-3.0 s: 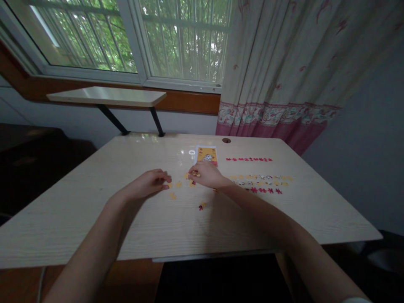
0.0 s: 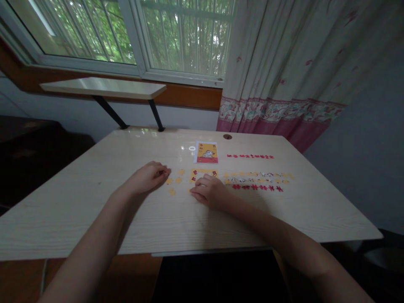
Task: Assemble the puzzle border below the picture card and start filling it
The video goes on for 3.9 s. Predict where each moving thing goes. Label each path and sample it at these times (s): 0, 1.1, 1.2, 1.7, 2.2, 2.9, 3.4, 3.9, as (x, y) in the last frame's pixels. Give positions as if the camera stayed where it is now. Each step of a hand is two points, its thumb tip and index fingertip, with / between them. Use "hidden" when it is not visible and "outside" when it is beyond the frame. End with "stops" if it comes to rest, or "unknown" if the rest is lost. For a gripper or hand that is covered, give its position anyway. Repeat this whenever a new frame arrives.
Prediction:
yellow puzzle piece: (179, 180) (179, 180) (179, 180) (179, 181) (183, 177) (196, 180) (192, 194) (192, 194)
left hand: (169, 174)/(168, 178) (178, 183)/(180, 180) (178, 183)/(180, 181) (178, 183)/(179, 180) (183, 178)/(179, 178) (193, 181)/(191, 178) (188, 185)/(186, 181) (189, 186)/(187, 180)
right hand: (192, 195)/(192, 194) (222, 167)/(220, 169) (223, 167)/(221, 169) (220, 169)/(219, 171) (216, 173)/(214, 175) (200, 184)/(199, 181) (195, 196)/(194, 192) (195, 196)/(194, 192)

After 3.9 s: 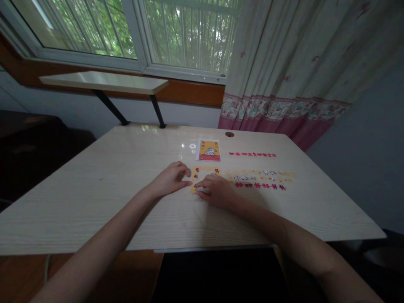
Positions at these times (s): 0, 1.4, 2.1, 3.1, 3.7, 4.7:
yellow puzzle piece with red leaf: (195, 186) (195, 186) (195, 186) (195, 186) (198, 191) (197, 198)
left hand: (191, 183)/(189, 178) (193, 191)/(195, 187) (185, 177)/(194, 177) (189, 188)/(192, 184) (193, 190)/(200, 190) (188, 179)/(196, 176)
right hand: (197, 193)/(196, 189) (220, 176)/(218, 170) (219, 177)/(217, 171) (223, 172)/(221, 170) (223, 171)/(221, 171) (218, 188)/(218, 183)

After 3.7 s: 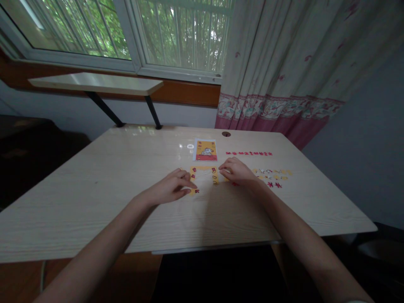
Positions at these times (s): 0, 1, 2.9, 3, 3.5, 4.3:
yellow puzzle piece with dark marking: (215, 182) (215, 182) (196, 175) (196, 174) (195, 174) (193, 182)
left hand: (191, 190)/(197, 190) (186, 180)/(194, 177) (196, 174)/(190, 177) (196, 174)/(189, 176) (191, 174)/(191, 174) (183, 182)/(189, 184)
right hand: (220, 171)/(219, 170) (216, 188)/(216, 183) (201, 179)/(199, 172) (199, 179)/(199, 171) (199, 177)/(200, 173) (195, 185)/(195, 179)

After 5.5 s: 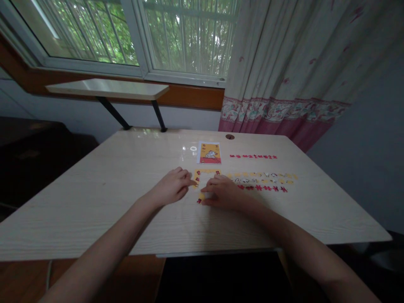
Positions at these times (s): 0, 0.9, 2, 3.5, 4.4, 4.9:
yellow puzzle piece with red leaf: (200, 201) (213, 202) (218, 189) stops
yellow puzzle piece: (202, 196) (215, 197) (219, 184) stops
yellow puzzle piece: hidden hidden hidden (176, 192) (185, 194) (185, 193)
left hand: (186, 186)/(196, 185) (188, 188)/(196, 185) (188, 188)/(195, 187) (168, 173)/(168, 176) (184, 192)/(185, 197) (173, 174)/(174, 175)
right hand: (202, 205)/(202, 194) (217, 204)/(216, 196) (222, 191)/(221, 184) (225, 181)/(222, 176) (227, 179)/(225, 176) (228, 178)/(225, 176)

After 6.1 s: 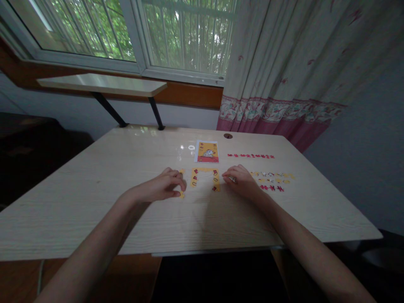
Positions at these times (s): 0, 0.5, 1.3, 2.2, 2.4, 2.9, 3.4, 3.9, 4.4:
yellow puzzle piece: (182, 194) (193, 187) stops
left hand: (181, 194)/(183, 194) (190, 188)/(186, 188) (184, 183)/(187, 183) (183, 190)/(190, 193) (183, 191)/(190, 193) (167, 174)/(170, 173) (170, 180)/(172, 179) stops
right hand: (225, 178)/(223, 178) (212, 185)/(211, 186) (199, 188)/(200, 189) (199, 190)/(198, 190) (198, 192)/(199, 194) (234, 168)/(232, 170) stops

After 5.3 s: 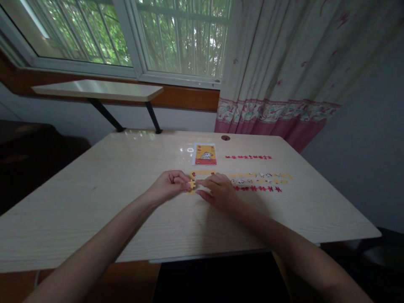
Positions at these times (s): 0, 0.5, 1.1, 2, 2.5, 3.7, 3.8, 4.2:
yellow puzzle piece: (193, 184) (194, 188) (190, 197) stops
yellow puzzle piece: (180, 175) (180, 175) (180, 175) (180, 175) (180, 176) (208, 177) (209, 183) (211, 187)
left hand: (193, 186)/(189, 185) (194, 192)/(191, 189) (179, 187)/(182, 188) (186, 199)/(188, 203) (180, 180)/(182, 178) (207, 177)/(211, 170) (210, 181)/(212, 170) (212, 183)/(212, 172)
right hand: (197, 192)/(197, 184) (199, 191)/(199, 188) (193, 199)/(195, 195) (193, 202)/(193, 198) (194, 204)/(193, 199) (219, 179)/(215, 178) (215, 184)/(210, 178) (214, 189)/(213, 184)

